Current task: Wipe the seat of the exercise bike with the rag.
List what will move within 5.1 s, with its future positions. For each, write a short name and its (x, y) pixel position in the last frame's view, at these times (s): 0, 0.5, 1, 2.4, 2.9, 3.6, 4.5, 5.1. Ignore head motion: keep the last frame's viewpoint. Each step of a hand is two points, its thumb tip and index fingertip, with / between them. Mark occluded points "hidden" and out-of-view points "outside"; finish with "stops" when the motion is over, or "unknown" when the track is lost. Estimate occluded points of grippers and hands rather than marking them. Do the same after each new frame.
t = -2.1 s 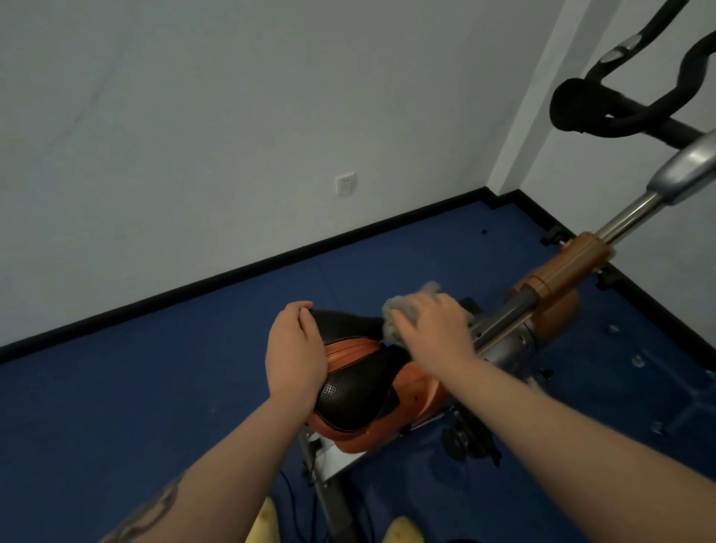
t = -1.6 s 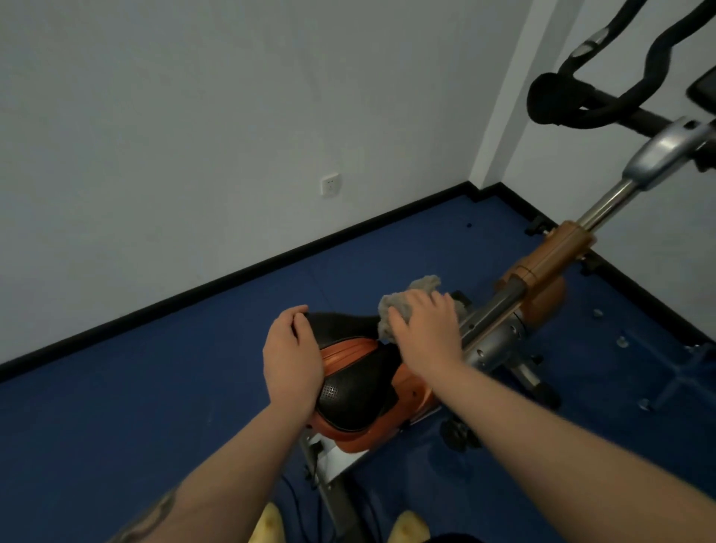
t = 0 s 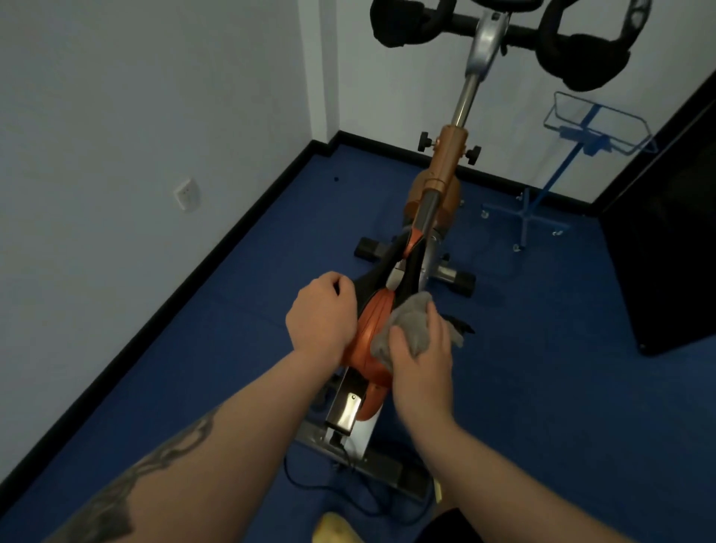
gray cleaning rag: (414, 329) (411, 324) (395, 432) (352, 393) (352, 389) (435, 357) (404, 289) (400, 262)
left hand: (337, 275)/(348, 290) (338, 275)/(351, 277) (315, 391)/(310, 356) (320, 404)/(332, 392) (322, 396)/(334, 385) (327, 289)/(331, 268) (340, 270)/(346, 299) (309, 272)/(329, 283)
right hand: (396, 324)/(417, 294) (384, 330)/(408, 288) (383, 436)/(400, 391) (342, 416)/(346, 371) (347, 385)/(345, 360) (454, 334)/(434, 327) (385, 284)/(425, 259) (360, 278)/(350, 273)

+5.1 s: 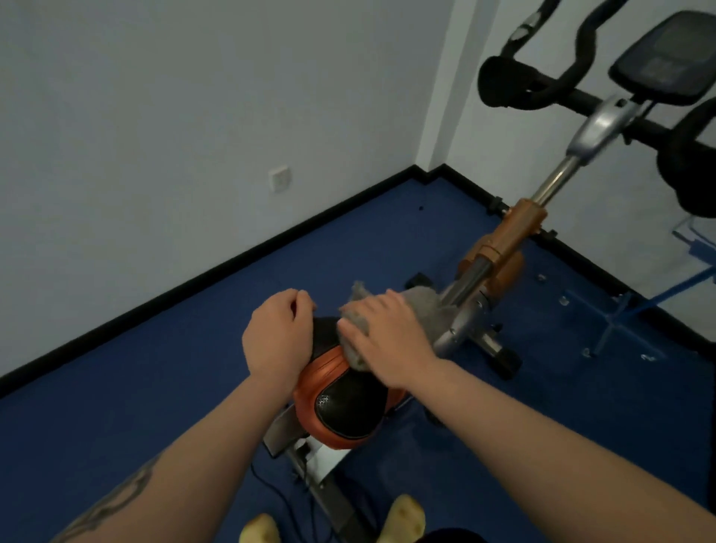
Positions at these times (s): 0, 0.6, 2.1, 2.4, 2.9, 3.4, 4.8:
gray cleaning rag: (392, 319) (359, 319) (343, 332) (335, 342) (331, 333) (333, 316) (363, 312)
left hand: (298, 292)/(313, 309) (269, 328)/(291, 321) (252, 331)/(296, 320) (248, 336)/(297, 322) (247, 337)/(296, 332) (268, 345)/(291, 333) (304, 311)/(308, 290)
right hand: (340, 318)/(343, 308) (304, 339)/(294, 310) (301, 368)/(293, 322) (273, 380)/(276, 333) (268, 346)/(274, 330) (277, 314)/(293, 331) (313, 320)/(322, 313)

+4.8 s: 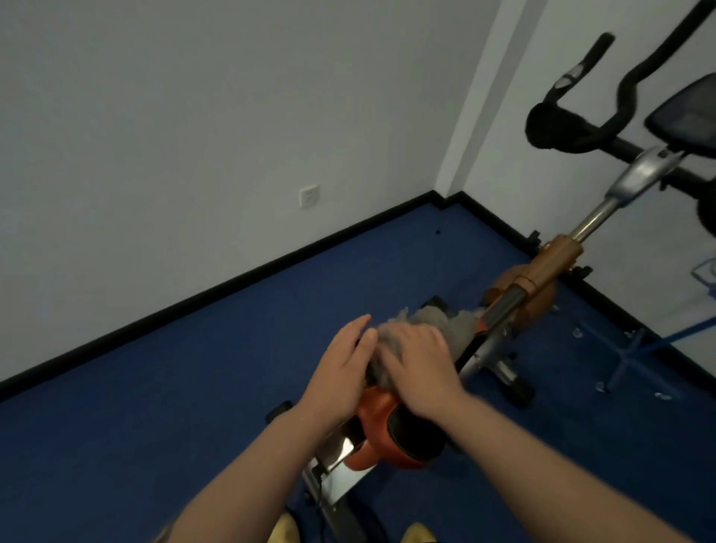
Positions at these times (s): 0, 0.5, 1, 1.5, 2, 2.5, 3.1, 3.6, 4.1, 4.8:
gray cleaning rag: (423, 336) (467, 341) (456, 338) (454, 315) (460, 320) (455, 345) (426, 417) (442, 411) (424, 429) (427, 412)
left hand: (373, 332)/(370, 312) (396, 322)/(387, 349) (391, 321)/(382, 349) (389, 321)/(380, 345) (385, 323)/(372, 349) (389, 340)/(394, 329) (392, 337)/(401, 328) stops
right hand: (377, 340)/(378, 334) (430, 348)/(469, 323) (429, 331)/(473, 315) (435, 309)/(438, 321) (469, 298)/(470, 302) (454, 325)/(486, 340) (382, 400)/(453, 389) (445, 392)/(452, 388) (414, 404)/(446, 423) (410, 381)/(455, 383)

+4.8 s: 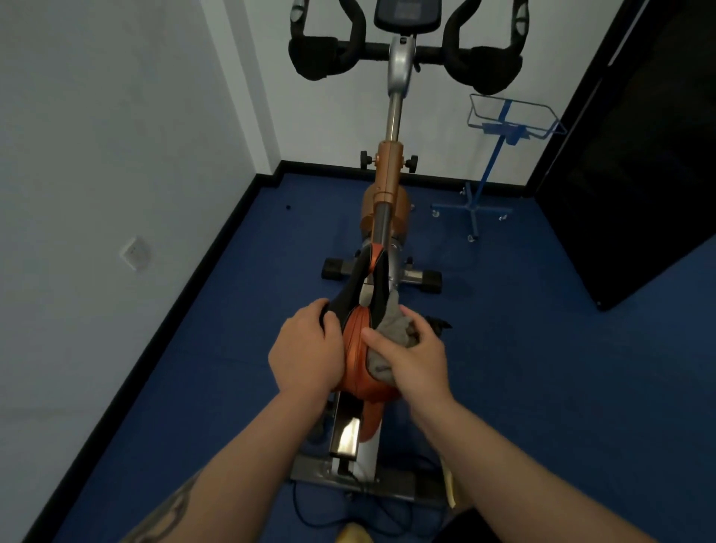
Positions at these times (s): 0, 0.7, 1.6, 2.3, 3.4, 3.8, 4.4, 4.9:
gray cleaning rag: (392, 340) (386, 351) (377, 319) (365, 272) (371, 277) (366, 277) (361, 276) (371, 283)
left hand: (324, 310)/(323, 297) (324, 309)/(324, 296) (317, 301)/(327, 316) (314, 298)/(327, 317) (292, 320)/(304, 320) (294, 318)/(308, 321) (304, 315)/(310, 305) (309, 306)/(318, 316)
right hand: (362, 328)/(394, 303) (371, 359)/(408, 319) (353, 323)/(384, 286) (355, 240)/(355, 238) (338, 306)/(319, 307) (334, 286)/(329, 297) (346, 297)/(360, 255) (356, 285)/(386, 256)

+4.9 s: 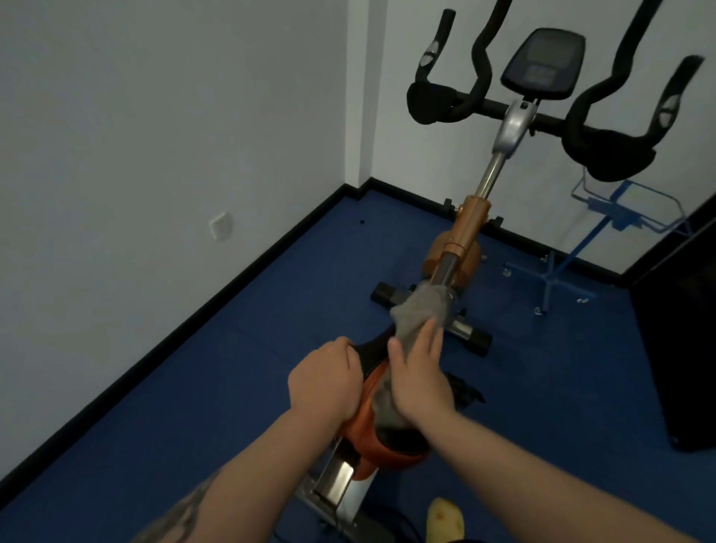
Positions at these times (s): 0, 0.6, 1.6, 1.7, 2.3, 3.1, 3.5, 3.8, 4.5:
gray cleaning rag: (412, 336) (412, 362) (409, 362) (409, 362) (406, 385) (409, 372) (408, 372) (407, 367) (404, 378)
left hand: (344, 338)/(350, 349) (350, 338)/(354, 356) (352, 339)/(365, 338) (350, 339)/(360, 342) (356, 334)/(358, 355) (356, 335)/(356, 359) (356, 335)/(357, 355) (355, 334)/(359, 350) (356, 335)/(363, 351)
right hand: (396, 334)/(435, 314) (417, 340)/(436, 341) (401, 349)/(440, 328) (407, 353)/(442, 337) (399, 381)/(424, 359) (412, 359)/(431, 353) (410, 354)/(429, 350) (404, 345)/(438, 331) (379, 397)/(415, 356)

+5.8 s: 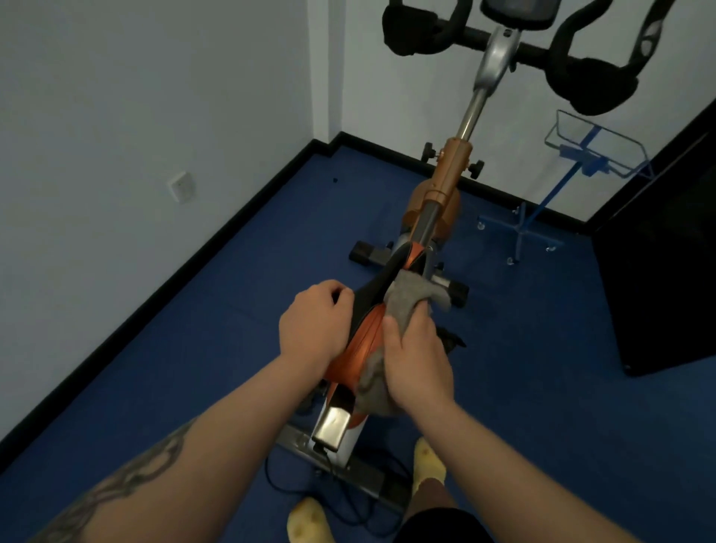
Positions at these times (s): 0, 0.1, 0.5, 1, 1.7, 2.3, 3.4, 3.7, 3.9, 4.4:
gray cleaning rag: (401, 327) (405, 330) (409, 259) (397, 282) (355, 310) (349, 323) (399, 277) (388, 268) (395, 273) (403, 319)
left hand: (343, 283)/(350, 293) (344, 283)/(350, 291) (318, 290)/(330, 304) (298, 329)/(301, 311) (310, 353)/(294, 332) (301, 363)/(325, 336) (339, 292)/(335, 308) (359, 287)/(362, 290) (360, 286)/(367, 277) (357, 283)/(366, 287)
right hand: (391, 310)/(415, 295) (387, 310)/(417, 282) (395, 244)/(405, 230) (368, 257)/(378, 282) (318, 301)/(311, 305) (333, 337)/(299, 323) (384, 257)/(383, 264) (388, 240)/(386, 242) (386, 272)/(413, 243) (390, 307)/(417, 290)

